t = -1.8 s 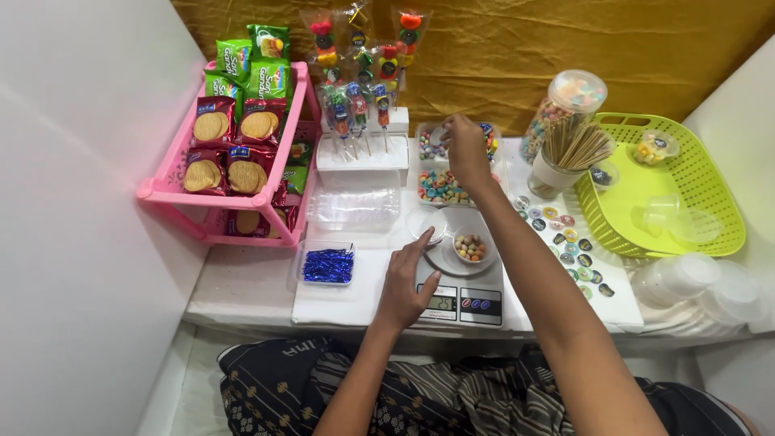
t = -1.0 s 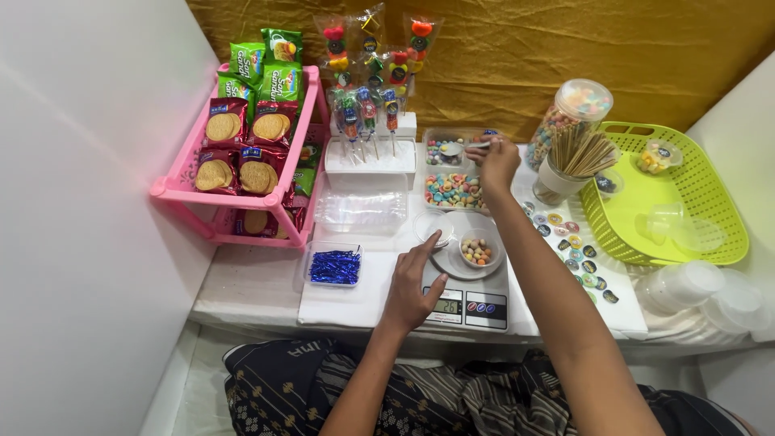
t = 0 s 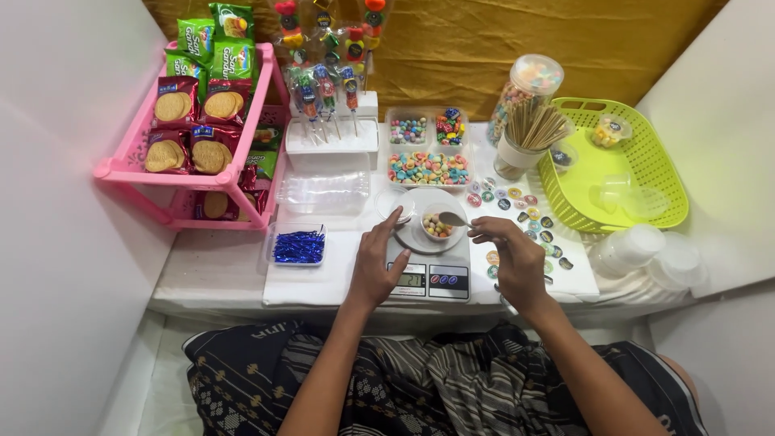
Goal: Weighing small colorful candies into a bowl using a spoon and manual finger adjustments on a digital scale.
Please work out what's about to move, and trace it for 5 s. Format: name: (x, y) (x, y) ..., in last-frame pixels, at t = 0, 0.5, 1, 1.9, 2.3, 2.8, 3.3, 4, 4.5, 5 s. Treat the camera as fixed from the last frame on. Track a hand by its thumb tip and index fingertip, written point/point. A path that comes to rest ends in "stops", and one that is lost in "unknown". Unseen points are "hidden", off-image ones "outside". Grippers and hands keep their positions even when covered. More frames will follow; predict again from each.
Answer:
small metal spoon: (466, 224) (460, 159) (421, 122) (424, 113) (422, 131) (436, 104) (419, 110) (419, 119) (425, 111) (432, 127)
right hand: (497, 228)/(477, 228) (482, 163)/(467, 157) (427, 113)/(416, 118) (445, 102)/(429, 105) (421, 116)/(417, 127) (449, 96)/(435, 97) (417, 107)/(416, 108) (419, 117)/(419, 116) (428, 102)/(427, 108) (453, 116)/(438, 120)

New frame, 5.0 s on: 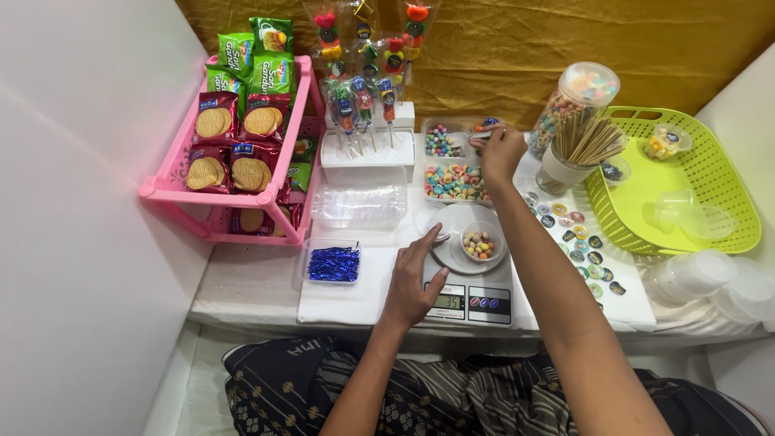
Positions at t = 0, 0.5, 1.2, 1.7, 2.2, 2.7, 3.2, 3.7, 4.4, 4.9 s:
small metal spoon: (472, 137) (491, 143) (542, 209) (508, 254) (507, 254) (510, 246) (507, 248) (504, 252) (504, 253) (509, 244)
right hand: (496, 126)/(479, 130) (518, 128)/(499, 136) (588, 196)/(555, 205) (532, 269)/(517, 259) (547, 276)/(522, 261) (551, 267)/(526, 255) (542, 271)/(521, 259) (533, 276)/(513, 266) (539, 271)/(515, 261) (552, 261)/(525, 252)

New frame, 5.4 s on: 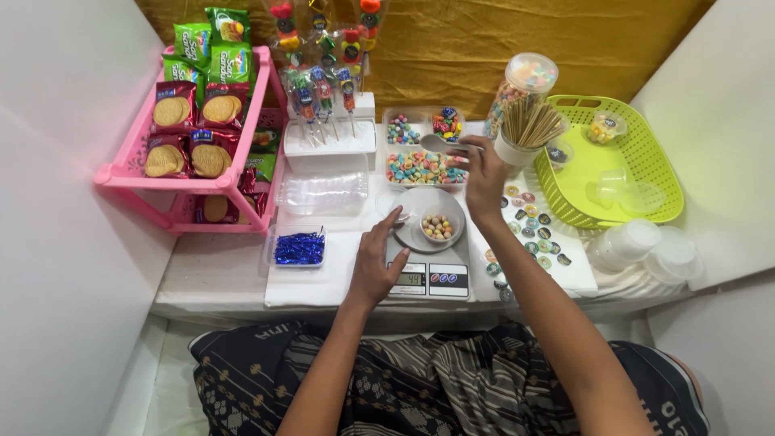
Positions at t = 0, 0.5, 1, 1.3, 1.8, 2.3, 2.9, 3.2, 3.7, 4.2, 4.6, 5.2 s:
small metal spoon: (447, 145) (428, 129) (428, 123) (431, 120) (430, 123) (430, 124) (429, 122) (431, 125) (430, 120) (433, 123) (435, 123) (426, 121)
right hand: (473, 145)/(459, 140) (437, 116)/(430, 125) (438, 109)/(430, 117) (446, 110)/(434, 113) (445, 111)/(432, 117) (449, 113)/(436, 117) (445, 111)/(432, 114) (448, 111)/(435, 118) (441, 107)/(432, 115) (456, 114)/(443, 115) (456, 111)/(442, 116) (443, 108)/(431, 113)

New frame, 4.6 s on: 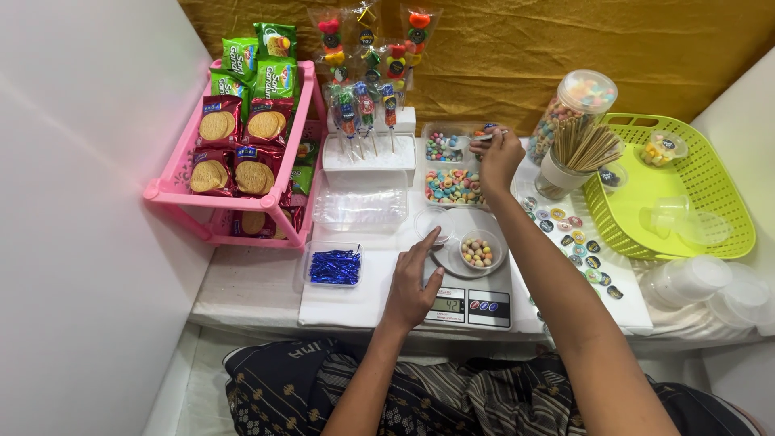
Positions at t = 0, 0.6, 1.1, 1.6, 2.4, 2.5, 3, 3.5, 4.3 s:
small metal spoon: (476, 139) (466, 137) (474, 136) (475, 139) (467, 129) (465, 127) (465, 135) (468, 140) (515, 164)
right hand: (500, 128)/(484, 132) (485, 124)/(473, 128) (501, 129)/(485, 128) (503, 126)/(485, 129) (479, 116)/(466, 123) (475, 116)/(463, 122) (471, 126)/(463, 133) (491, 127)/(474, 130) (559, 156)/(537, 158)

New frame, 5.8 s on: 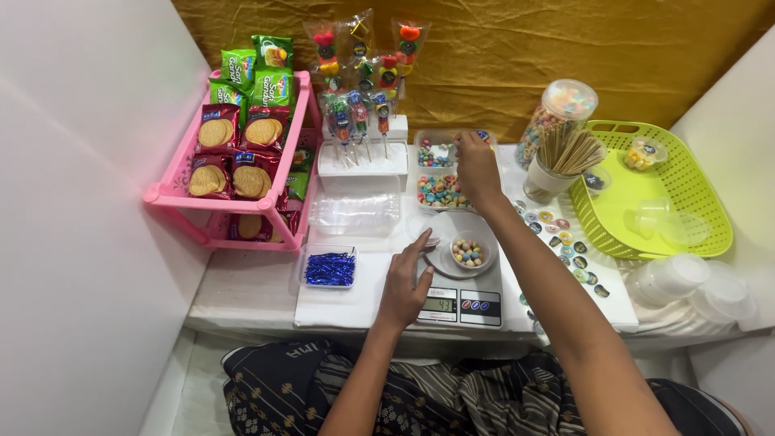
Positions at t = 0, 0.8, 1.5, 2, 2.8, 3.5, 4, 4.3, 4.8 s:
small metal spoon: (455, 144) (464, 155) (503, 190) (492, 254) (440, 153) (440, 148) stops
right hand: (457, 142)/(455, 145) (492, 146)/(475, 148) (540, 180)/(520, 183) (519, 259)/(503, 257) (452, 144)/(440, 145) (450, 138)/(440, 141) (452, 131)/(437, 135) (445, 129)/(433, 137) (444, 133)/(433, 142)

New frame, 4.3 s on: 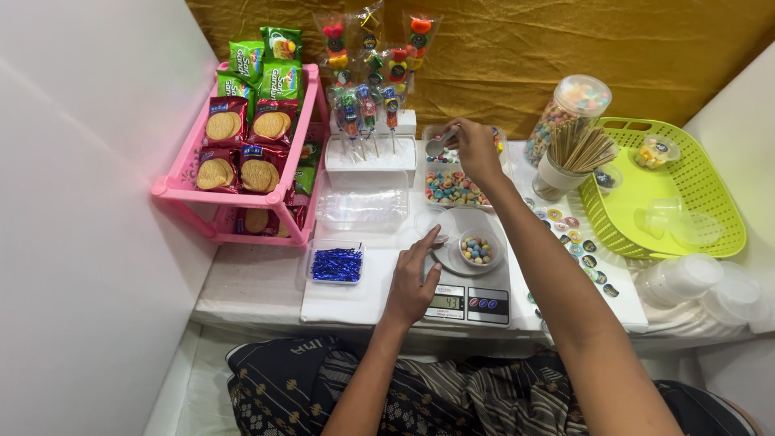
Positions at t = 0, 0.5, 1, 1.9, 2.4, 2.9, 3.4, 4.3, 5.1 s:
small metal spoon: (444, 140) (445, 141) (455, 149) (461, 150) (495, 165) (523, 239) (523, 243) (511, 253) (516, 219)
left hand: (437, 269)/(439, 227) (436, 269)/(440, 227) (436, 268)/(439, 227) (435, 268)/(438, 227) (436, 268)/(439, 227) (436, 269)/(440, 228) (436, 269)/(440, 228) (436, 262)/(439, 226) (457, 268)/(436, 226)
right hand: (455, 124)/(442, 131) (454, 128)/(443, 137) (487, 130)/(468, 135) (494, 135)/(475, 138) (536, 156)/(514, 158) (574, 225)/(541, 232) (555, 243)/(530, 238) (538, 247)/(521, 258) (576, 218)/(541, 219)

